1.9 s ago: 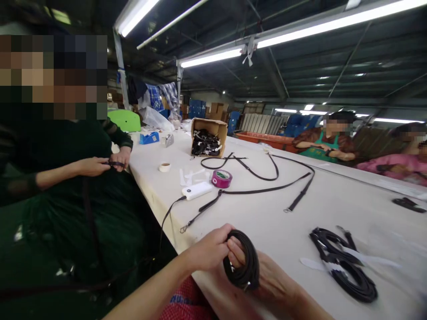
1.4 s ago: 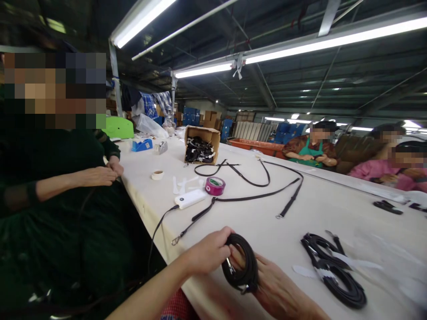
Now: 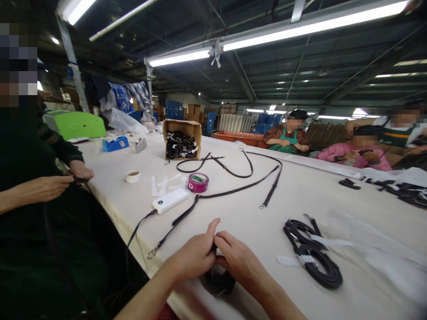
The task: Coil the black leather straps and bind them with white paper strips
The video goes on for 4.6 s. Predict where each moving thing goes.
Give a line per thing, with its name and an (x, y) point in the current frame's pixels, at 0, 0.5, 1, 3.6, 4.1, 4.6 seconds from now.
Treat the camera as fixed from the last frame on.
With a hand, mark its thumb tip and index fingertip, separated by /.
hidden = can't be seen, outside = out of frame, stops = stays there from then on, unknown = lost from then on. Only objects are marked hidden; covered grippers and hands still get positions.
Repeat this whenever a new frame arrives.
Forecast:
coiled black leather strap: (218, 274) (222, 274) (218, 271) hidden (217, 254) (216, 252)
white paper strip: (174, 180) (174, 180) (174, 180) (171, 166) (238, 251) (224, 254)
left hand: (212, 255)/(218, 221) (213, 254)/(219, 228) (208, 259)/(209, 246) unknown
right hand: (219, 256)/(210, 246) (222, 248)/(213, 246) (219, 250)/(216, 252) (173, 172)/(175, 173) (240, 252)/(248, 264) (232, 261)/(228, 264)

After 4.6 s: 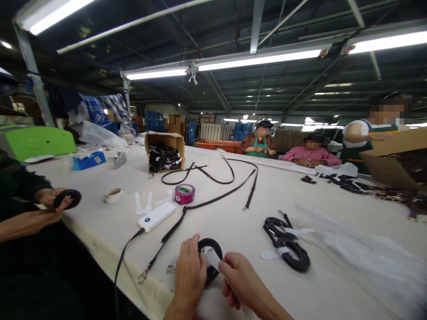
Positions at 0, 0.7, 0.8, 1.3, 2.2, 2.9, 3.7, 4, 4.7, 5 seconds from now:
white paper strip: (216, 261) (220, 288) (220, 292) (218, 288) (211, 261) (212, 261) stops
left hand: (196, 252)/(200, 236) (199, 252)/(207, 245) (201, 251)/(207, 245) (199, 250)/(206, 253) (199, 250)/(205, 244) (200, 242)/(202, 249) (200, 241)/(202, 248) (199, 254)/(205, 252) (200, 259)/(208, 263) (198, 263)/(206, 270)
right hand: (223, 266)/(220, 270) (210, 263)/(206, 265) (209, 259)/(206, 263) (206, 259)/(204, 263) (214, 245)/(209, 246) (216, 246)/(211, 245) (217, 246)/(212, 246) (218, 245)/(214, 244) (215, 245)/(212, 245) (214, 247)/(212, 246)

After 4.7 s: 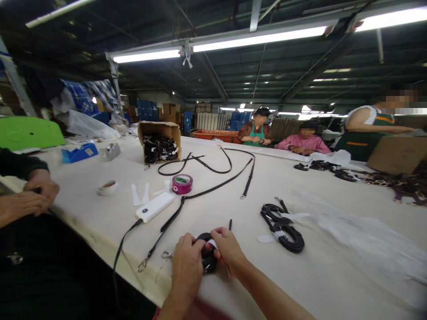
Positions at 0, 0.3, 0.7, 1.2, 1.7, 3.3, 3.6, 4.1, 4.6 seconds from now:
white paper strip: (213, 244) (213, 246) (220, 251) (216, 253) (209, 252) hidden (227, 239) (222, 248) (217, 251)
left hand: (198, 246)/(207, 250) (197, 250)/(205, 256) (196, 252)/(205, 256) (196, 253)/(206, 257) (196, 249)/(202, 239) (194, 246)/(202, 244) (194, 248)/(202, 238) (195, 251)/(202, 250) (196, 250)/(201, 249)
right hand: (213, 232)/(210, 232) (212, 234)/(210, 234) (232, 241)/(237, 243) (224, 243)/(220, 237) (215, 244)/(203, 233) unknown

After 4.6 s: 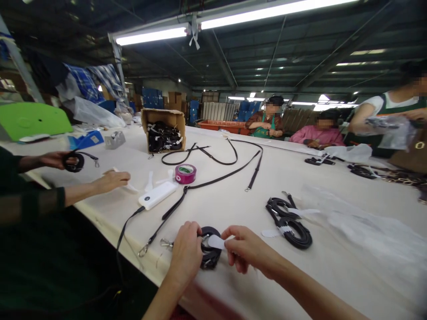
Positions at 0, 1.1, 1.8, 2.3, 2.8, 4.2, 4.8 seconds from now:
coiled black leather strap: (208, 248) (207, 252) (212, 253) (216, 255) (203, 227) (205, 221) (211, 226)
white paper strip: (218, 243) (199, 229) (205, 232) (206, 234) (222, 225) (215, 243) (213, 229)
left hand: (196, 240)/(202, 239) (196, 232)/(198, 229) (207, 234)/(215, 241) (211, 239)/(216, 238) (206, 223)/(208, 223) (204, 229)/(205, 230) (208, 238)/(211, 237)
right hand: (229, 249)/(220, 242) (209, 236)/(207, 235) (216, 231)/(210, 232) (218, 232)/(211, 230) (229, 231)/(232, 241) (223, 247)/(209, 237) (218, 230)/(218, 238)

